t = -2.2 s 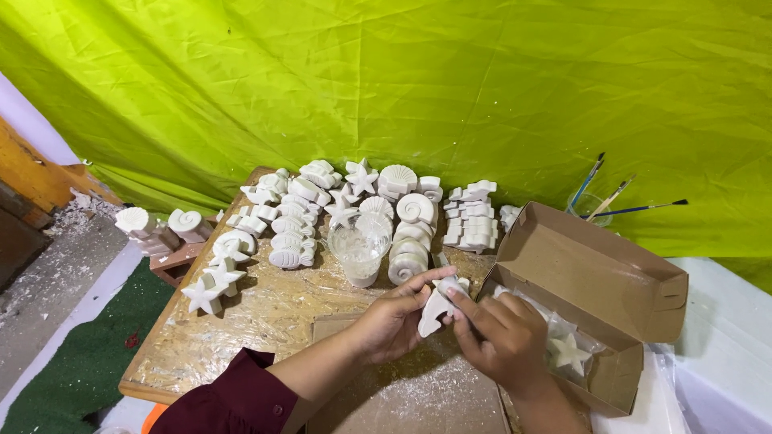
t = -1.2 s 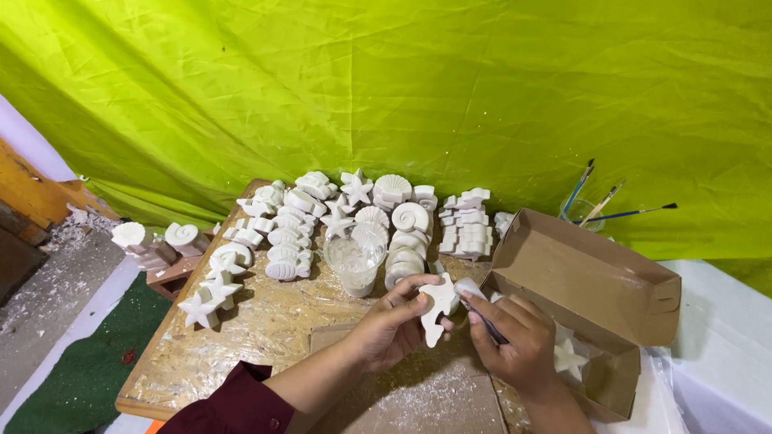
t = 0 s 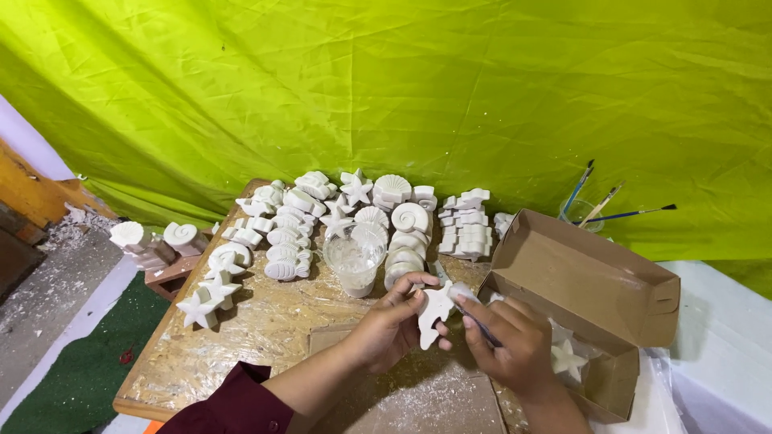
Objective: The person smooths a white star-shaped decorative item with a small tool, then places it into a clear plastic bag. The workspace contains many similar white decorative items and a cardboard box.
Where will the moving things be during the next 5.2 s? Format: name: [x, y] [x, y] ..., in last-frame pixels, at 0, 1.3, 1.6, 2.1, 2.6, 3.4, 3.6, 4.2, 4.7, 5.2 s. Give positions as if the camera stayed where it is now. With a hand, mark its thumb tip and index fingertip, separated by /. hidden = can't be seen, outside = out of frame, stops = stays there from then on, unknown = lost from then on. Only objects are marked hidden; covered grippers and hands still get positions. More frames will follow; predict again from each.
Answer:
rolled piece of sandpaper: [473, 311] [441, 331] [449, 320] [438, 331] [433, 339] [450, 318] [431, 339] [437, 333] [440, 329] [453, 315]
right hand: [468, 318]/[459, 298] [445, 339]/[429, 325] [452, 329]/[439, 316] [443, 337]/[429, 327] [438, 346]/[423, 337] [453, 328]/[439, 315] [439, 350]/[425, 337] [442, 339]/[430, 330] [443, 337]/[430, 329] [456, 325]/[444, 308]

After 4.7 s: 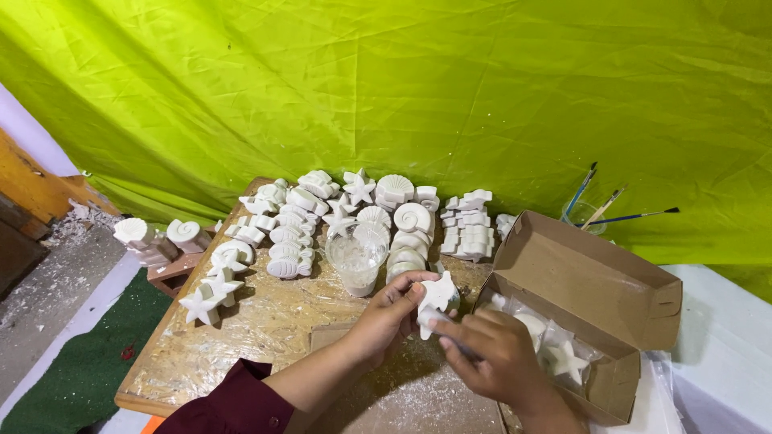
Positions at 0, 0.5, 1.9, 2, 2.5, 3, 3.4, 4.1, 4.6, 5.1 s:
white plaster dolphin figure: [437, 299] [434, 302] [434, 307] [433, 310] stops
rolled piece of sandpaper: [443, 328] [456, 314] [462, 314] [468, 311] [470, 312] [452, 320] [450, 319] [468, 313] [471, 310] [463, 314]
right hand: [445, 336]/[432, 328] [458, 325]/[447, 307] [460, 322]/[449, 309] [465, 319]/[457, 303] [465, 319]/[456, 303] [453, 331]/[441, 316] [451, 328]/[438, 315] [464, 318]/[455, 300] [466, 313]/[457, 298] [459, 321]/[448, 304]

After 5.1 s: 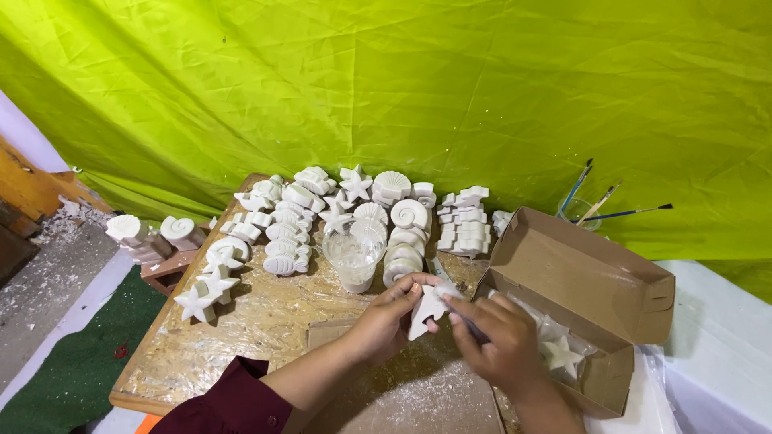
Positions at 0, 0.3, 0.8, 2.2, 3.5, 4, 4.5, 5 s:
rolled piece of sandpaper: [462, 310] [467, 304] [490, 292] [497, 300] [499, 295] [483, 303] [485, 307] [475, 320]
left hand: [420, 288]/[441, 284] [414, 283]/[440, 285] [431, 334]/[446, 286] [431, 307]/[442, 279] [440, 330]/[438, 264] [439, 326]/[438, 265] [432, 318]/[438, 269] [424, 308]/[438, 270]
right hand: [458, 316]/[447, 300] [464, 308]/[457, 295] [483, 302]/[480, 278] [496, 316]/[495, 297] [507, 295]/[498, 283] [484, 316]/[479, 310] [486, 321]/[479, 306] [476, 336]/[469, 330]

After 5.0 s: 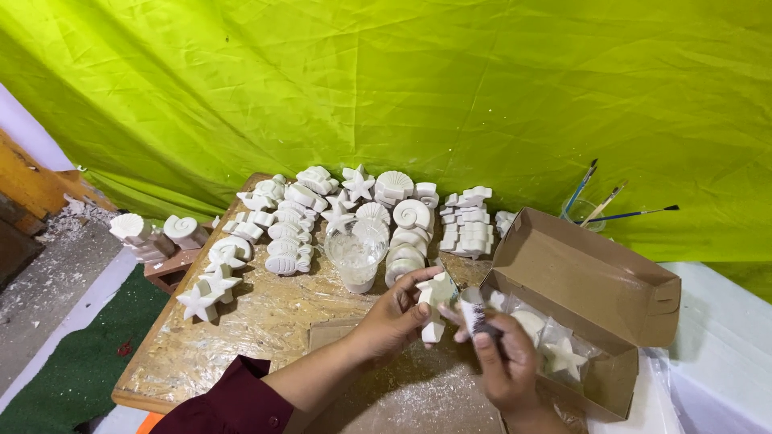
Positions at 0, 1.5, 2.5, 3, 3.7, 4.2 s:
rolled piece of sandpaper: [476, 321] [496, 304] [467, 306] [470, 317] [448, 323] [485, 302]
left hand: [424, 308]/[439, 270] [438, 313]/[450, 278] [438, 330]/[452, 285] [437, 341]/[457, 296] [436, 342]/[453, 284] [426, 294]/[447, 279]
right hand: [477, 336]/[470, 330] [491, 323]/[492, 310] [468, 325]/[463, 310] [467, 334]/[467, 324] [447, 341]/[448, 325] [486, 322]/[484, 307]

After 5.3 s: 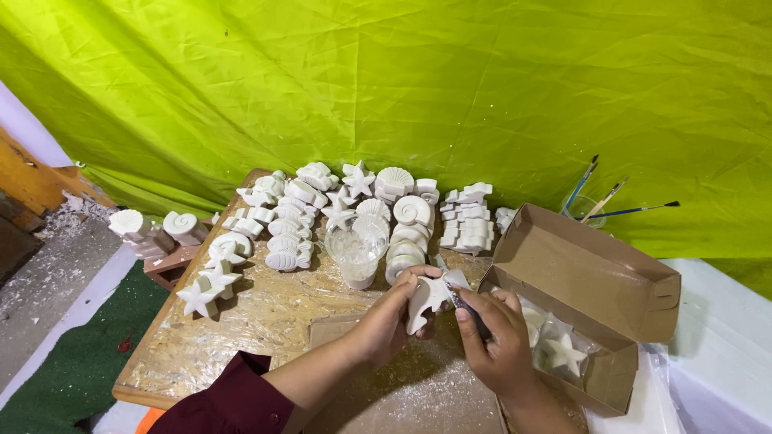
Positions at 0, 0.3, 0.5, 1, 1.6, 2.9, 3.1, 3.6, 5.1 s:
white plaster dolphin figure: [427, 300] [425, 301] [425, 302] [427, 303] [427, 305] [429, 298] [428, 299] [428, 298] [408, 278]
rolled piece of sandpaper: [467, 304] [459, 302] [454, 304] [442, 305] [449, 305] [422, 327] [420, 330] [431, 317] [469, 360]
left hand: [417, 280]/[441, 273] [411, 274]/[445, 269] [409, 273]/[445, 270] [399, 267]/[449, 270] [397, 268]/[449, 273] [382, 264]/[442, 272] [383, 265]/[441, 275] [382, 264]/[441, 271] [397, 266]/[417, 247]
right hand: [456, 316]/[455, 294] [452, 314]/[449, 288] [446, 317]/[441, 293] [444, 314]/[432, 296] [449, 312]/[438, 292] [431, 335]/[415, 318] [432, 336]/[416, 323] [437, 325]/[424, 314] [465, 378]/[463, 349]

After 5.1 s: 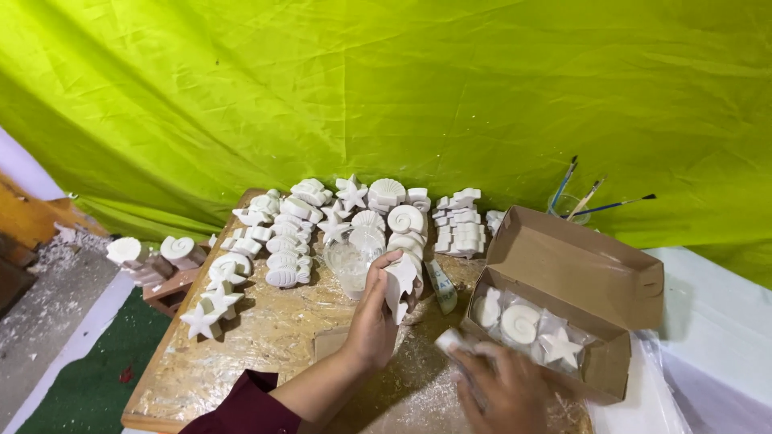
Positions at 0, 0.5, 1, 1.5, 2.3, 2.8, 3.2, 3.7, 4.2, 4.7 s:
white plaster dolphin figure: [399, 285] [419, 295] [426, 304] [421, 299] [425, 302] [443, 330] [444, 330] [446, 329] [451, 335] [448, 335]
clear plastic bag: hidden [652, 420] [652, 420] [647, 426] [642, 410] [492, 358] [487, 379] [479, 369] [489, 368] [462, 401]
left hand: [388, 274]/[406, 254] [408, 282]/[425, 257] [412, 293]/[434, 276] [423, 303]/[422, 274] [426, 297]/[442, 289] [445, 340]/[461, 320] [441, 338]/[459, 314] [447, 341]/[463, 319] [450, 350]/[463, 322] [450, 338]/[465, 321]
right hand: [461, 377]/[457, 349] [538, 412]/[532, 383] [633, 425]/[668, 419] outside/[669, 433] outside/[646, 381] [531, 387]/[534, 381] [508, 386]/[527, 367] [475, 398]/[505, 355] [501, 391]/[536, 372] [457, 350]/[468, 296]

